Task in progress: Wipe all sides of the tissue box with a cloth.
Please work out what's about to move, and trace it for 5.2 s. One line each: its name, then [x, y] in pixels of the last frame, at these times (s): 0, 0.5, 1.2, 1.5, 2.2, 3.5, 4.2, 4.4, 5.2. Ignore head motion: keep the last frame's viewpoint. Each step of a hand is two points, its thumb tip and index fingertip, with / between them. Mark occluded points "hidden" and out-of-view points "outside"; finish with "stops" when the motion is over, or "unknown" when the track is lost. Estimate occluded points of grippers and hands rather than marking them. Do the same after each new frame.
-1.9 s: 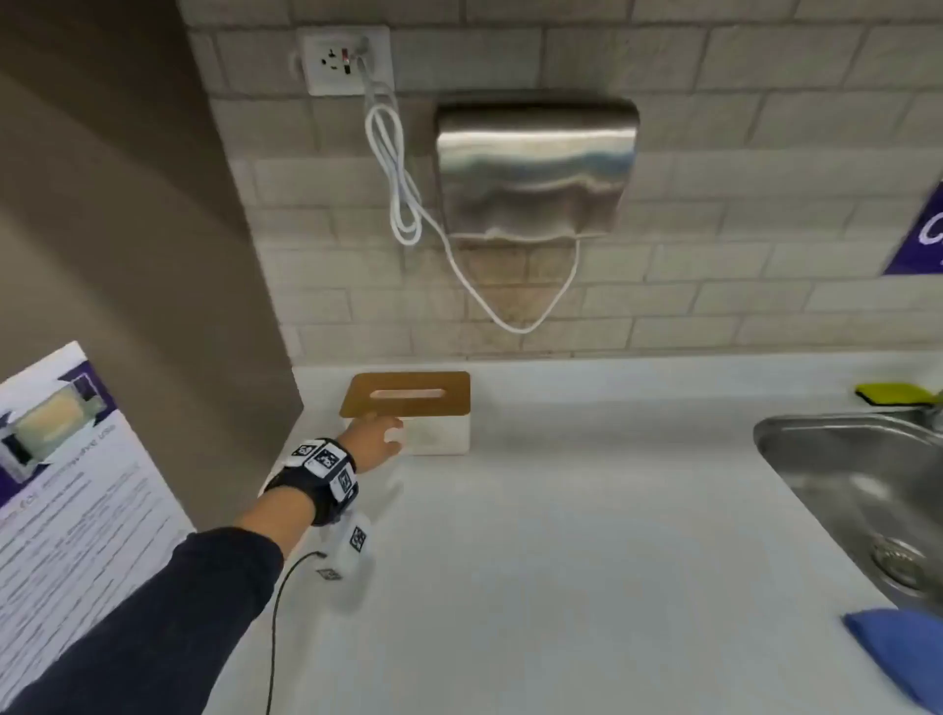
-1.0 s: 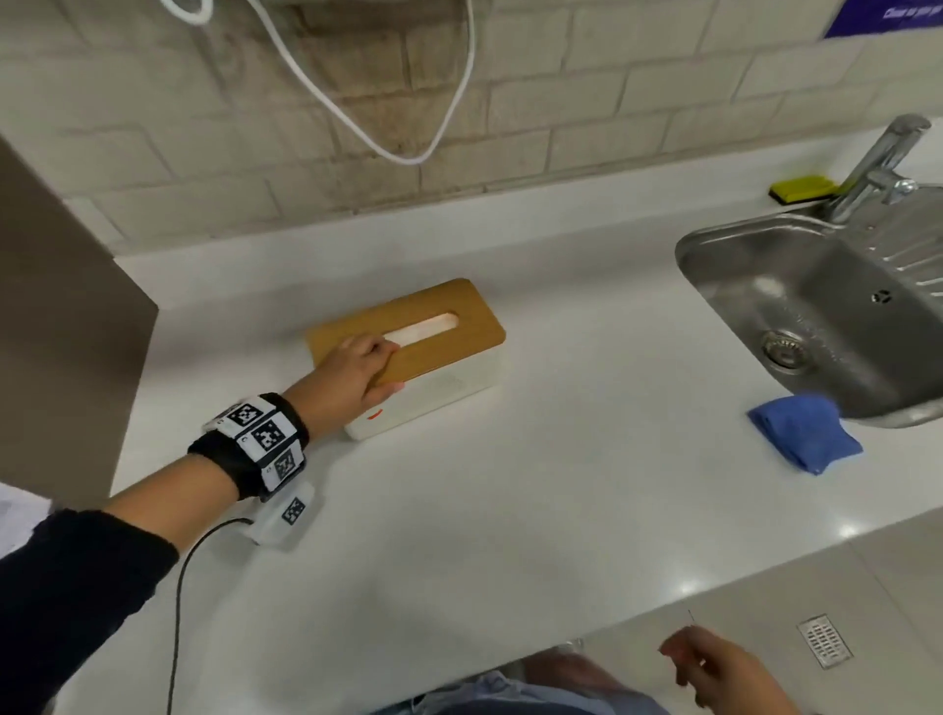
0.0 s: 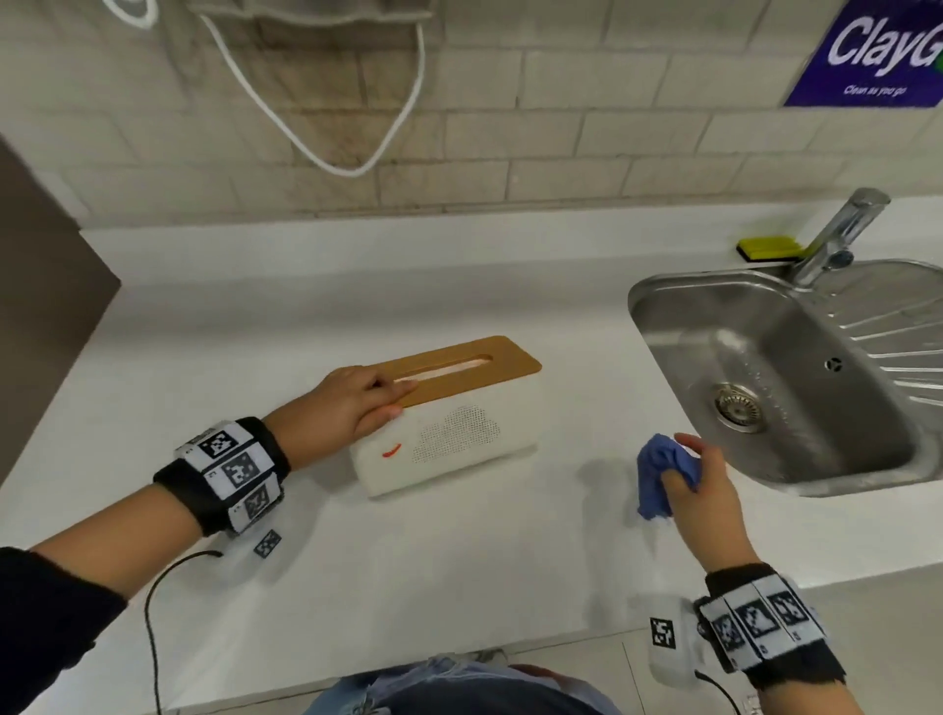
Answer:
white tissue box with wooden lid: [446, 410] [429, 403] [419, 402] [388, 415] [357, 397] [313, 375] [349, 431] [339, 425] [326, 444]
blue cloth: [663, 472] [404, 393] [384, 476] [510, 463] [536, 431] [322, 404] [497, 384] [503, 412] [457, 391]
left hand: [404, 408]/[419, 384] [376, 364]/[392, 370] [364, 372]/[402, 358] [343, 415]/[382, 377] [450, 472]/[417, 421] [256, 326]/[297, 336] [345, 497]/[368, 440] [313, 509]/[346, 456] [244, 455]/[273, 417]
right hand: [668, 466]/[671, 434] [385, 417]/[379, 370] [393, 492]/[384, 514] [532, 446]/[518, 437] [549, 425]/[544, 408] [336, 396]/[319, 406] [527, 357]/[506, 347] [533, 384]/[511, 371] [481, 344]/[476, 320]

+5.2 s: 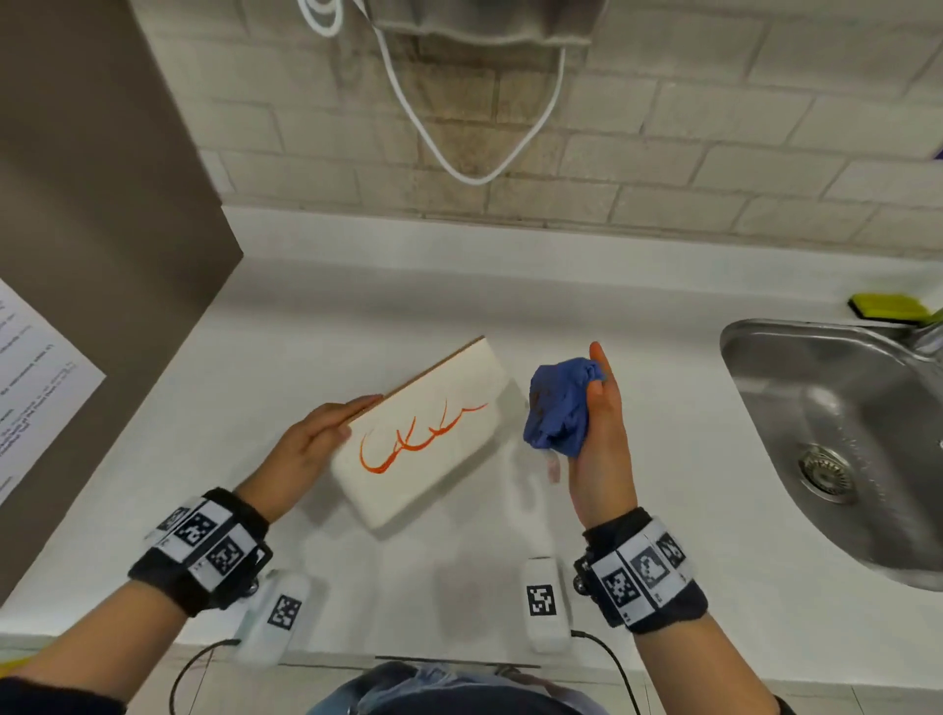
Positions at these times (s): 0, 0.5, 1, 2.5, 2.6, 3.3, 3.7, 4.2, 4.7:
white tissue box with wooden lid: [424, 432] [418, 440] [428, 419] [431, 421] [432, 420] [439, 422] [437, 427] [419, 406] [426, 407]
blue cloth: [560, 404] [467, 396] [371, 445] [398, 481] [405, 476] [541, 385] [592, 450] [579, 457] [474, 381]
left hand: [353, 429]/[382, 398] [364, 416]/[391, 402] [338, 397]/[380, 401] [366, 401]/[388, 389] [369, 415]/[390, 393] [376, 425]/[396, 394] [377, 468]/[412, 394] [514, 478]/[485, 417] [388, 370]/[420, 338]
right hand: [594, 362]/[585, 338] [451, 405]/[466, 361] [350, 479]/[344, 445] [397, 523]/[378, 506] [417, 518]/[407, 518] [561, 410]/[541, 403] [587, 435]/[615, 411] [571, 454]/[576, 415] [473, 373]/[465, 335]

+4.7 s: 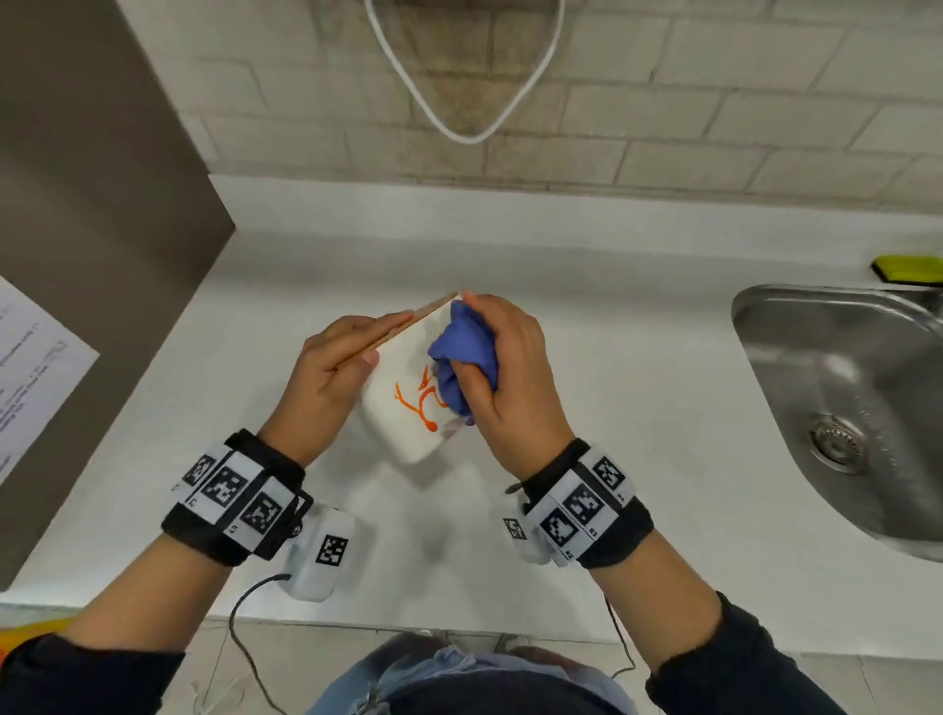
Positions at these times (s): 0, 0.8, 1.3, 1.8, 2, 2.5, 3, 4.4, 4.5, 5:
white tissue box with wooden lid: [415, 383] [368, 335] [384, 339] [357, 328] [370, 313] [381, 340] [399, 349] [395, 379] [394, 380] [398, 361]
blue cloth: [464, 355] [385, 362] [493, 316] [373, 334] [336, 363] [396, 397] [508, 340] [559, 438] [548, 437] [398, 407]
left hand: [374, 345]/[407, 310] [329, 291]/[368, 280] [330, 291]/[372, 275] [312, 277]/[348, 262] [313, 276]/[352, 260] [328, 288]/[372, 277] [351, 302]/[394, 288] [449, 481]/[414, 399] [459, 459]/[419, 405] [341, 373]/[357, 331]
right hand: [462, 347]/[454, 306] [353, 393]/[361, 379] [482, 281]/[468, 289] [359, 318]/[348, 326] [295, 377]/[316, 387] [374, 433]/[405, 431] [514, 287]/[490, 316] [584, 382]/[565, 420] [570, 380]/[553, 419] [413, 362]/[392, 382]

